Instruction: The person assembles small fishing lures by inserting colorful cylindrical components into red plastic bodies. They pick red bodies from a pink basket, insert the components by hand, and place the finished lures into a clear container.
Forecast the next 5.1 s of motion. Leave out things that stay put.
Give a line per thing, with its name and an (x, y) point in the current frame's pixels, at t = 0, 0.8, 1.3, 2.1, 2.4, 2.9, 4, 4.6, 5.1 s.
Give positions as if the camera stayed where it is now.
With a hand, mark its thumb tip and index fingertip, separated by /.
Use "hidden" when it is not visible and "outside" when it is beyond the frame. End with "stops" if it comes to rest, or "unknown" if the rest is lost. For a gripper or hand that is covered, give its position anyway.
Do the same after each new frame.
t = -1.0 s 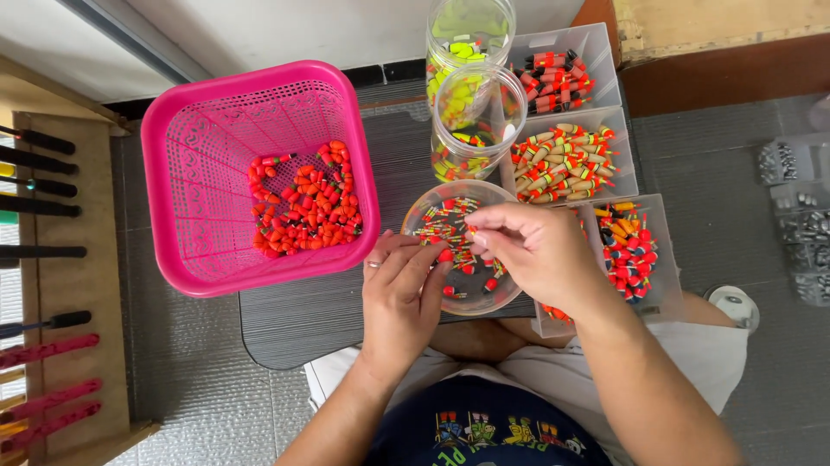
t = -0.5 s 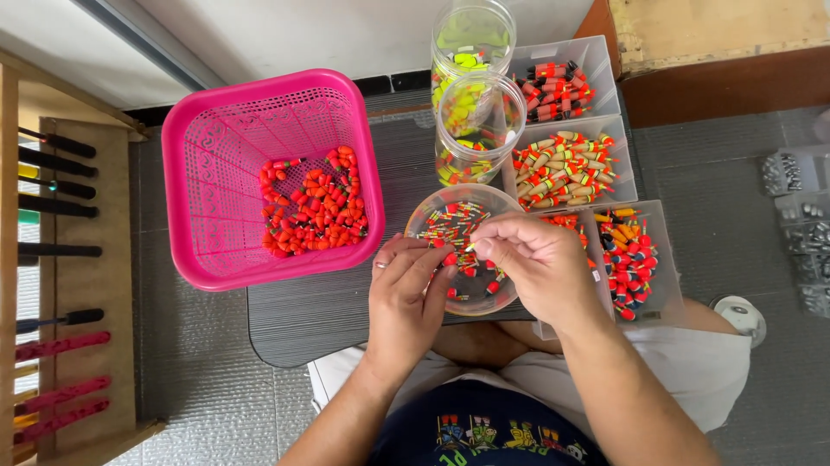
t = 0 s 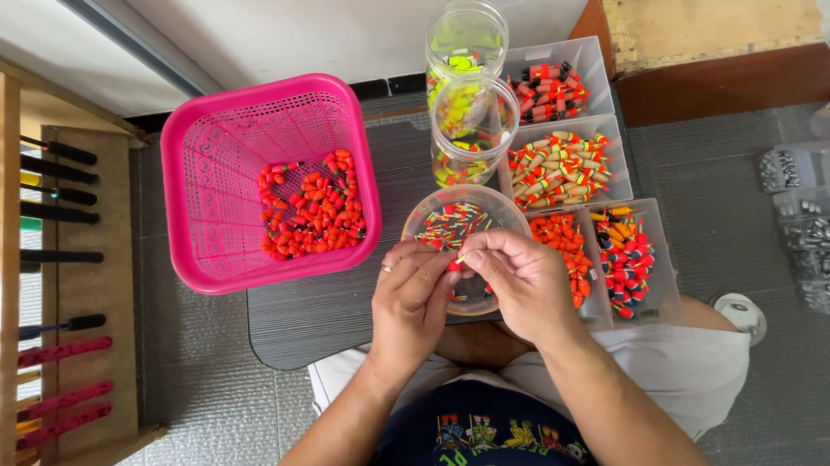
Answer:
red plastic lure body: (454, 265) (458, 262) (448, 263) (429, 262) (427, 261) (427, 263) (438, 270) (450, 278) (453, 268)
left hand: (459, 268)/(458, 250) (459, 265)/(460, 251) (450, 265)/(448, 249) (431, 265)/(427, 249) (429, 266)/(427, 250) (431, 267)/(426, 252) (445, 275)/(439, 257) (454, 281)/(451, 267) (456, 271)/(454, 255)
right hand: (468, 253)/(460, 250) (470, 254)/(466, 258) (463, 255)/(457, 255) (427, 228)/(429, 232) (449, 257)/(457, 259) (432, 253)/(445, 261) (463, 262)/(452, 260) (472, 262)/(467, 277) (474, 260)/(456, 241)

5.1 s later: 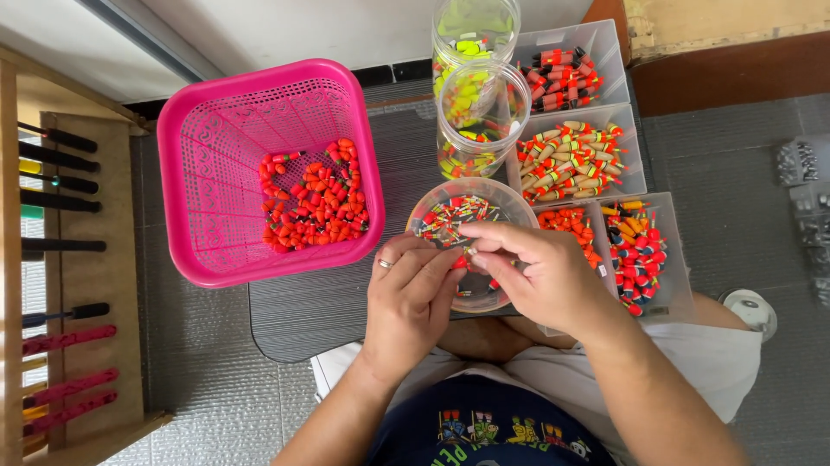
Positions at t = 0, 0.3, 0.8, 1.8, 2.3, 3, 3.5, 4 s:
red plastic lure body: (459, 261) (447, 259) (455, 265) (428, 280) (428, 280) (428, 279) (430, 278) (429, 269)
small striped lure stem: (468, 254) (483, 245) (464, 264) hidden hidden hidden hidden hidden
left hand: (462, 265)/(460, 248) (450, 261)/(448, 244) (460, 271)/(458, 254) (433, 285)/(431, 266) (434, 282)/(428, 265) (434, 284)/(429, 267) (437, 283)/(432, 265) (436, 274)/(430, 256)
right hand: (481, 253)/(463, 234) (496, 243)/(483, 235) (478, 258)/(464, 262) (474, 244)/(468, 252) (476, 231)/(457, 226) (443, 242)/(458, 243) (422, 245)/(444, 250) (458, 239)/(448, 233)

